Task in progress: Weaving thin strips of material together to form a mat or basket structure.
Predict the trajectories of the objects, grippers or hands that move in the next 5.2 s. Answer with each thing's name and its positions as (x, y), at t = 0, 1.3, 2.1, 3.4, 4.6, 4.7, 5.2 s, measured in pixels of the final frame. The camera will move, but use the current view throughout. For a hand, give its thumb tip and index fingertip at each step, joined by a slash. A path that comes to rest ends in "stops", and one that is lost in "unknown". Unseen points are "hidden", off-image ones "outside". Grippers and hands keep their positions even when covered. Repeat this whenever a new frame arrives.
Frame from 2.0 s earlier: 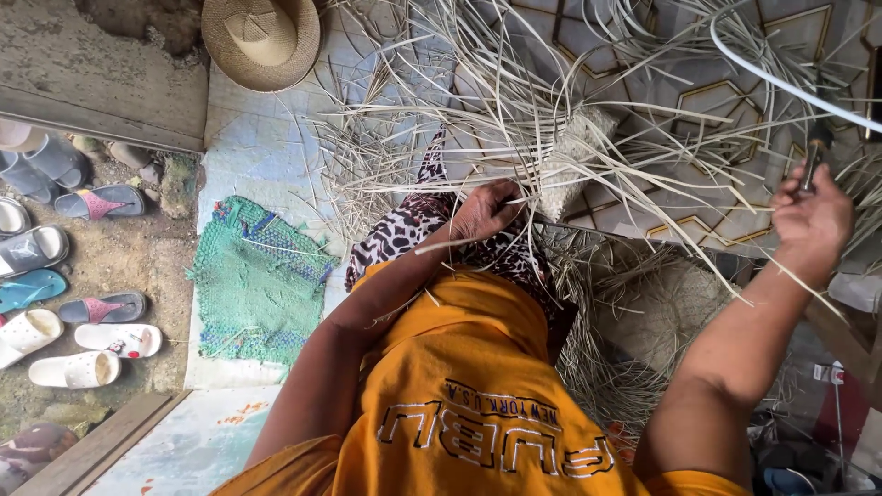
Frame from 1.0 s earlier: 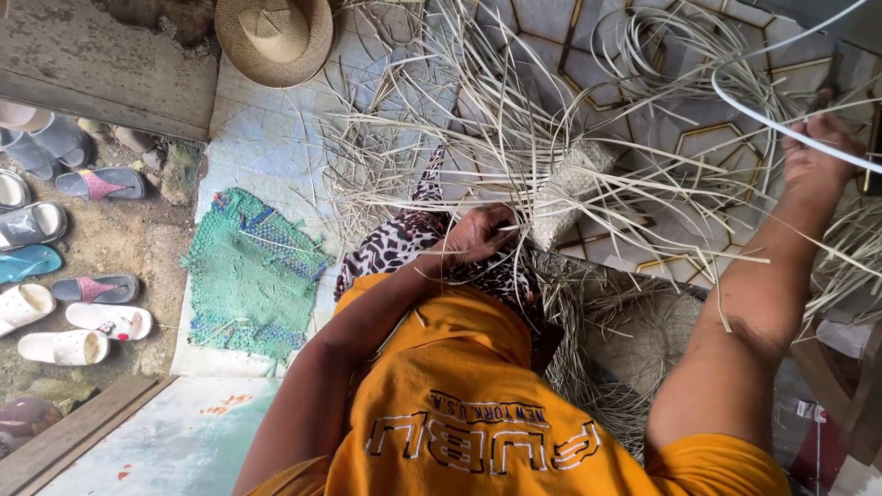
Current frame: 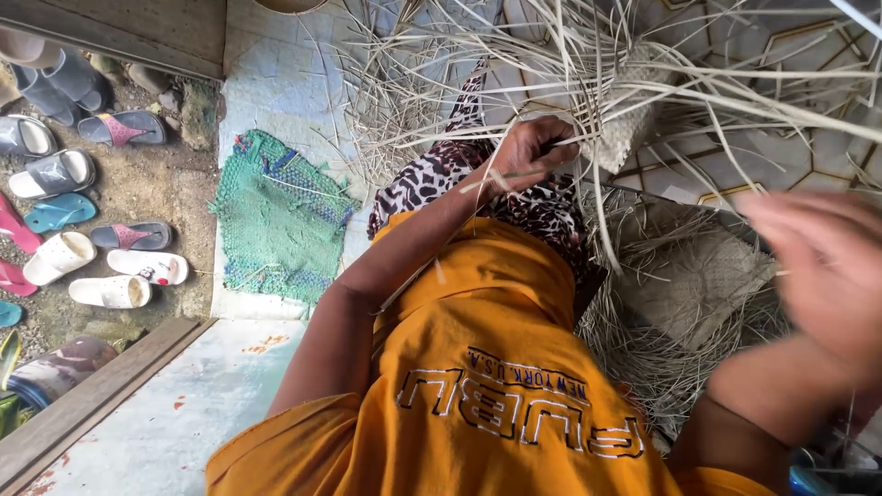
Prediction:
partly woven straw piece with loose strips: (627, 103) (581, 125) (579, 124) (587, 110) (597, 113) (597, 112) (602, 103)
left hand: (574, 145)/(570, 150) (551, 155)/(560, 146) (545, 153)/(550, 150) (564, 155)/(569, 163) (565, 169)/(560, 171) (562, 170)/(560, 177) (565, 162)/(563, 164)
right hand: (760, 222)/(748, 211) (564, 137)/(568, 133) (574, 140)/(581, 136) (567, 147)/(578, 129) (568, 154)/(573, 144) (564, 158)/(575, 143) (574, 149)/(570, 149)

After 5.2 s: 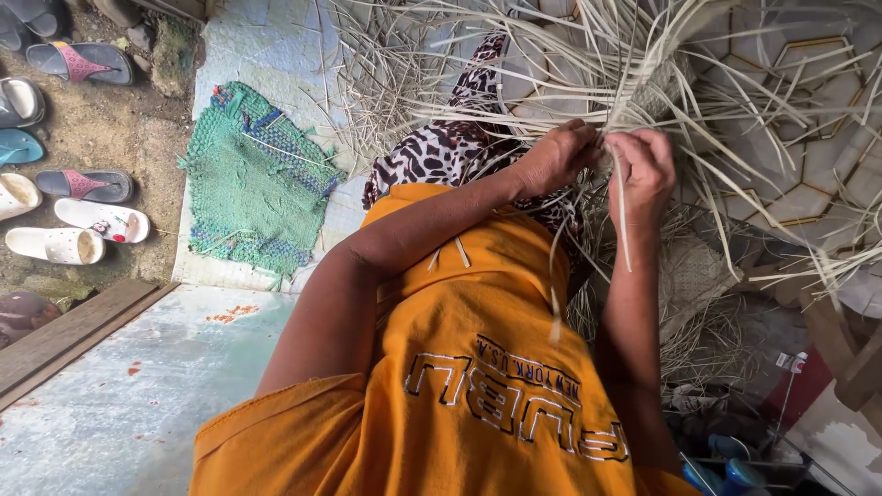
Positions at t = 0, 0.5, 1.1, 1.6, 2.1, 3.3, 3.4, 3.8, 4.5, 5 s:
partly woven straw piece with loose strips: (648, 94) (651, 95) (652, 92) (651, 84) (652, 87) (649, 81) (651, 82) (656, 79) (658, 81) (656, 73)
left hand: (596, 152)/(594, 153) (597, 145)/(585, 154) (598, 153)/(585, 152) (596, 143)/(584, 128) (582, 140)/(578, 129) (595, 125)/(598, 131) (611, 123)/(589, 135) (603, 139)/(596, 142) (587, 137)/(586, 140) (588, 141)/(587, 148)
right hand: (611, 139)/(608, 138) (604, 163)/(604, 159) (609, 156)/(610, 150) (608, 138)/(595, 135) (616, 142)/(604, 137) (611, 146)/(612, 149) (643, 168)/(635, 153) (623, 134)/(615, 123) (619, 143)/(618, 130) (617, 142)/(620, 133)

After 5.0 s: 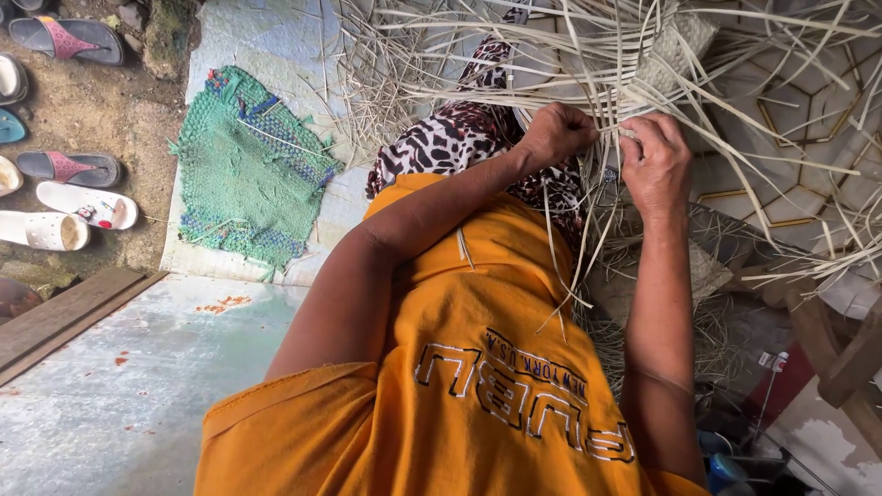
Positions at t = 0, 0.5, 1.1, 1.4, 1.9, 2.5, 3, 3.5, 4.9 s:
partly woven straw piece with loose strips: (664, 69) (663, 64) (656, 67) (655, 69) (655, 70) (655, 70) (649, 70) stops
left hand: (594, 136)/(592, 143) (597, 130)/(601, 134) (597, 130)/(594, 138) (585, 124)/(596, 120) (581, 133)/(588, 130) (589, 131)/(595, 131) (589, 126)/(591, 131) (592, 119)/(591, 128) (598, 131)/(589, 141)
right hand: (622, 138)/(627, 128) (616, 129)/(606, 125) (606, 116)/(610, 114) (612, 117)/(614, 113) (617, 112)/(618, 109) (596, 124)/(605, 113) (610, 119)/(603, 122) (604, 128)/(605, 128) (612, 114)/(615, 114)

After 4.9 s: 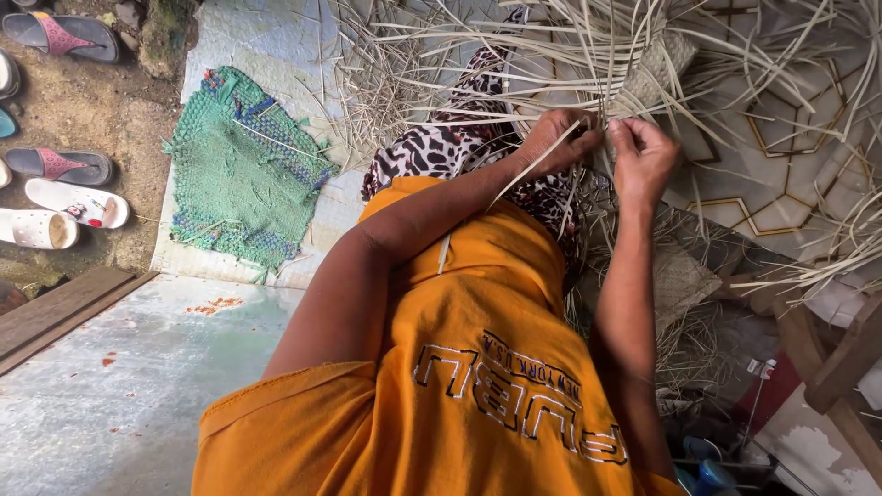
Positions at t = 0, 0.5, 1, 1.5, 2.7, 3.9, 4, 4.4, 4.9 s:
left hand: (599, 138)/(590, 148) (598, 134)/(594, 146) (593, 119)/(586, 132) (594, 127)/(593, 136) (594, 138)/(599, 135) (597, 139)/(586, 140) (594, 143)/(588, 137) (593, 145)/(585, 135) (590, 143)/(580, 133)
right hand: (613, 122)/(616, 121) (587, 149)/(590, 145) (595, 153)/(589, 150) (622, 136)/(616, 111) (595, 130)/(611, 116) (606, 157)/(605, 155) (594, 168)/(598, 164) (603, 168)/(604, 163) (602, 131)/(597, 135)

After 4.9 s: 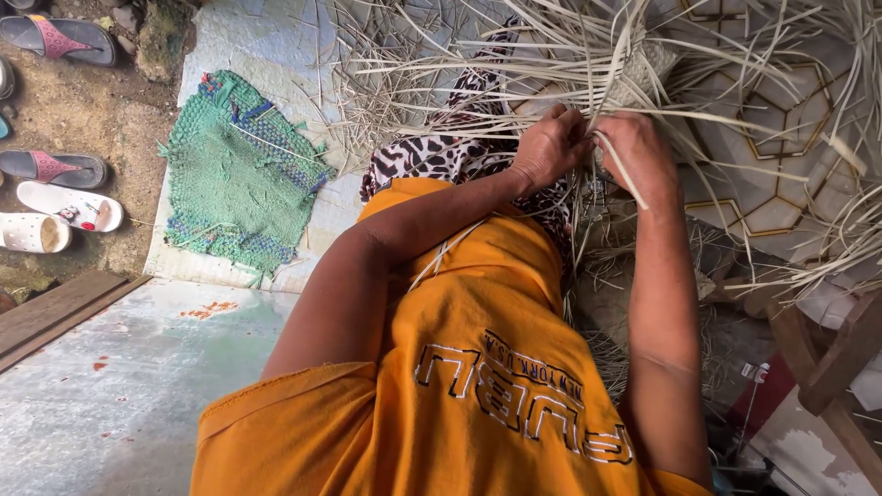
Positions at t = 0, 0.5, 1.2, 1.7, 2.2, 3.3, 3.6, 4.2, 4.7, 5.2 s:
left hand: (587, 147)/(577, 137) (582, 122)/(575, 96) (596, 123)/(579, 105) (599, 134)/(578, 141) (582, 138)/(583, 141) (582, 137)/(584, 145) (580, 136)/(588, 141) (594, 141)/(591, 146) (586, 135)/(586, 141) (594, 142)/(585, 147)
right hand: (598, 134)/(594, 139) (604, 126)/(606, 117) (612, 158)/(608, 154) (621, 142)/(617, 123) (614, 146)/(611, 128) (599, 128)/(602, 125) (608, 142)/(598, 143) (614, 129)/(602, 125) (600, 142)/(596, 140) (608, 123)/(602, 123)

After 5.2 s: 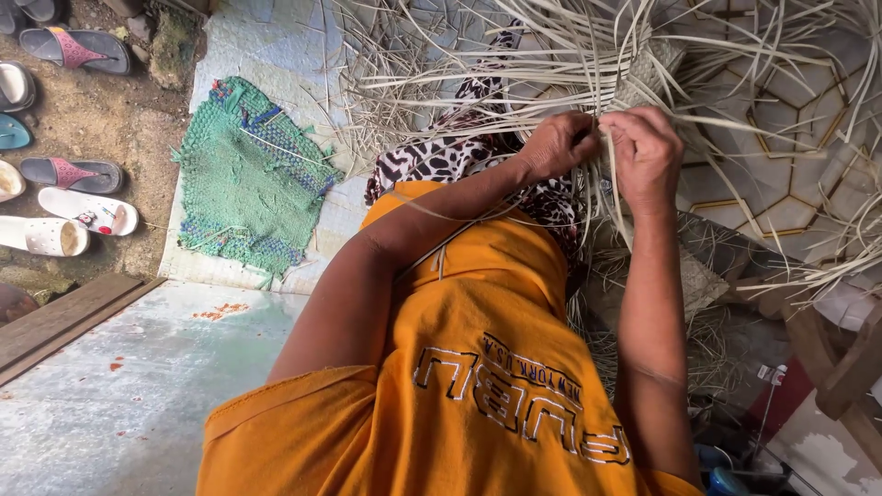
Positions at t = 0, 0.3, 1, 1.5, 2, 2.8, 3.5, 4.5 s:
right hand: (610, 119)/(604, 119) (616, 132)/(615, 132) (609, 134)/(609, 139) (551, 173)/(552, 173) (602, 159)/(595, 152) (601, 135)/(604, 121) (603, 150)/(601, 149) (603, 154)/(601, 151)

